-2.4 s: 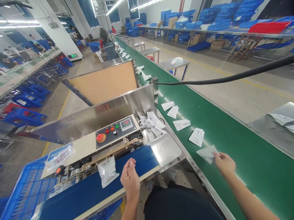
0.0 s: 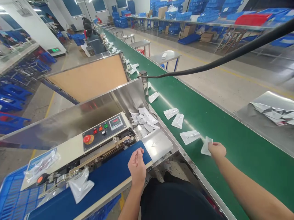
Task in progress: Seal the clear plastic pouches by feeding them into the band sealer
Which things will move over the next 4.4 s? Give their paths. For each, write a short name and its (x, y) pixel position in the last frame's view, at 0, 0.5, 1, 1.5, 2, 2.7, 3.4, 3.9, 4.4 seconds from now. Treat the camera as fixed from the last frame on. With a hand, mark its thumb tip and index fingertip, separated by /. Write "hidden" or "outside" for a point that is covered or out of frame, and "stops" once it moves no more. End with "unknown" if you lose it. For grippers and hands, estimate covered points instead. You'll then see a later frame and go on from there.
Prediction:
clear plastic pouch: (207, 146) (147, 154) (126, 152) (113, 160) outside outside outside outside hidden
clear plastic pouch: (190, 137) (190, 137) (190, 137) (190, 137) (205, 154) (154, 154) (146, 148) (129, 152) (104, 167)
left hand: (140, 150)/(141, 149) (154, 145)/(156, 143) (137, 141)/(139, 144) (113, 159)/(113, 159) (120, 157)/(119, 153) (148, 149)/(152, 146) (142, 144)/(146, 148) (124, 151)/(126, 152) (120, 165)/(123, 162)
right hand: (209, 142)/(209, 143) (161, 146)/(160, 144) (145, 137)/(148, 139) (156, 137)/(157, 138) (208, 142)/(210, 147) (156, 148)/(154, 145) (151, 139)/(153, 143) (138, 140)/(141, 142) unknown

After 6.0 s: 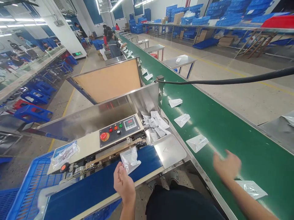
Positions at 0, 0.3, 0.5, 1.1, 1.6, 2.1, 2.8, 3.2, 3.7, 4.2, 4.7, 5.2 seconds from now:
clear plastic pouch: (251, 189) (225, 160) (212, 145) (162, 151) (142, 153) (119, 165) (119, 165) (119, 165) (119, 165) hidden hidden hidden
clear plastic pouch: (198, 143) (198, 143) (198, 143) (198, 143) (198, 143) (184, 148) (165, 156) (150, 149) (130, 163) stops
clear plastic pouch: (182, 120) (182, 120) (182, 120) (182, 120) (182, 120) (182, 120) (182, 120) (182, 120) (175, 138) (171, 150) (160, 152) (140, 155)
left hand: (122, 165)/(121, 162) (143, 156)/(145, 155) (172, 154)/(171, 149) (154, 148)/(158, 153) (136, 152)/(138, 152) (141, 160)/(141, 156) (158, 150)/(162, 153) (144, 145)/(146, 147) (121, 169)/(120, 166) (169, 155)/(166, 147) (153, 148)/(158, 155) (133, 153)/(135, 154)

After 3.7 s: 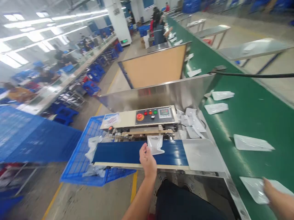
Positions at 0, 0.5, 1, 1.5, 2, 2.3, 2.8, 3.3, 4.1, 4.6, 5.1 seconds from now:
clear plastic pouch: (240, 141) (216, 149) (195, 147) (168, 141) (145, 141) (145, 141) (145, 141) (145, 141) hidden hidden hidden
clear plastic pouch: (253, 144) (253, 144) (253, 144) (253, 144) (251, 140) (250, 139) (199, 146) (186, 152) (175, 143) (150, 143) (150, 143)
clear plastic pouch: (216, 108) (216, 108) (216, 108) (216, 108) (216, 108) (216, 108) (216, 108) (216, 108) (216, 108) (243, 152) (235, 139)
left hand: (148, 146)/(146, 143) (203, 154)/(199, 146) (183, 141)/(185, 150) (160, 138)/(161, 140) (149, 147)/(148, 145) (187, 145)/(183, 142) (181, 139)/(181, 142) (179, 148)/(182, 151) (169, 135)/(168, 137) (137, 149)/(137, 147) (188, 146)/(184, 141)

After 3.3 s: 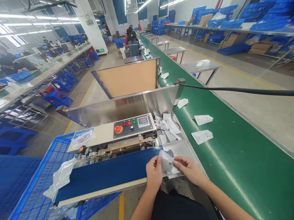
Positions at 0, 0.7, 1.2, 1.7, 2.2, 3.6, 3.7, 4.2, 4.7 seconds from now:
clear plastic pouch: (166, 161) (157, 152) (132, 158) (132, 158) (132, 158) hidden hidden hidden hidden
clear plastic pouch: (202, 136) (202, 136) (209, 149) (200, 140) (178, 154) (118, 160) stops
clear plastic pouch: (204, 119) (204, 119) (204, 119) (204, 119) (204, 119) (216, 136) (204, 137) (170, 155) (172, 155)
left hand: (160, 157)/(164, 159) (150, 145)/(150, 147) (118, 169)/(118, 167) (167, 154)/(164, 149) (167, 149)/(169, 158) (141, 166)/(140, 165) (159, 159)/(157, 156) (161, 148)/(163, 150) (165, 152)/(167, 153)
right hand: (174, 160)/(173, 160) (160, 143)/(163, 148) (210, 139)/(213, 142) (203, 145)/(203, 145) (179, 149)/(178, 154) (219, 133)/(221, 138) (205, 137)/(208, 139) (177, 148)/(177, 151) (175, 153)/(175, 155)

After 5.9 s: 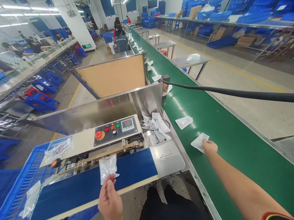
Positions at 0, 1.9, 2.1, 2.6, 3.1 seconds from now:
clear plastic pouch: (200, 142) (91, 176) stops
clear plastic pouch: (184, 122) (186, 129) (169, 141) (158, 158) (135, 161)
left hand: (110, 180)/(111, 176) (131, 166)/(132, 164) (152, 156)/(150, 150) (151, 151)/(153, 160) (127, 155)/(128, 155)
right hand: (203, 135)/(203, 139) (189, 130)/(190, 134) (175, 142)/(176, 142) (163, 148)/(164, 154) (145, 152)/(147, 154)

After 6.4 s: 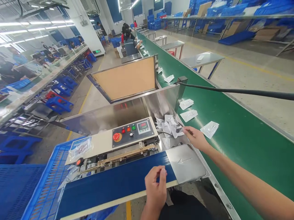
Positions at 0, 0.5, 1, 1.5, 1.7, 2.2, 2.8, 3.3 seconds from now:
clear plastic pouch: (177, 130) (174, 198) (154, 184) (106, 205) (106, 205) (106, 205) (106, 205) hidden
clear plastic pouch: hidden hidden hidden (167, 132) (168, 138) (177, 166) (163, 157) (137, 166)
left hand: (162, 169)/(165, 168) (168, 160)/(171, 164) (151, 157)/(153, 159) (129, 185)/(130, 178) (140, 182)/(142, 177) (168, 166)/(172, 164) (156, 154)/(156, 154) (123, 171)/(122, 169)
right hand: (183, 131)/(181, 132) (177, 158)/(178, 162) (161, 148)/(164, 152) (164, 142)/(166, 140) (170, 141)/(172, 142) (180, 164)/(175, 159) (165, 150)/(170, 154) (203, 150)/(202, 151)

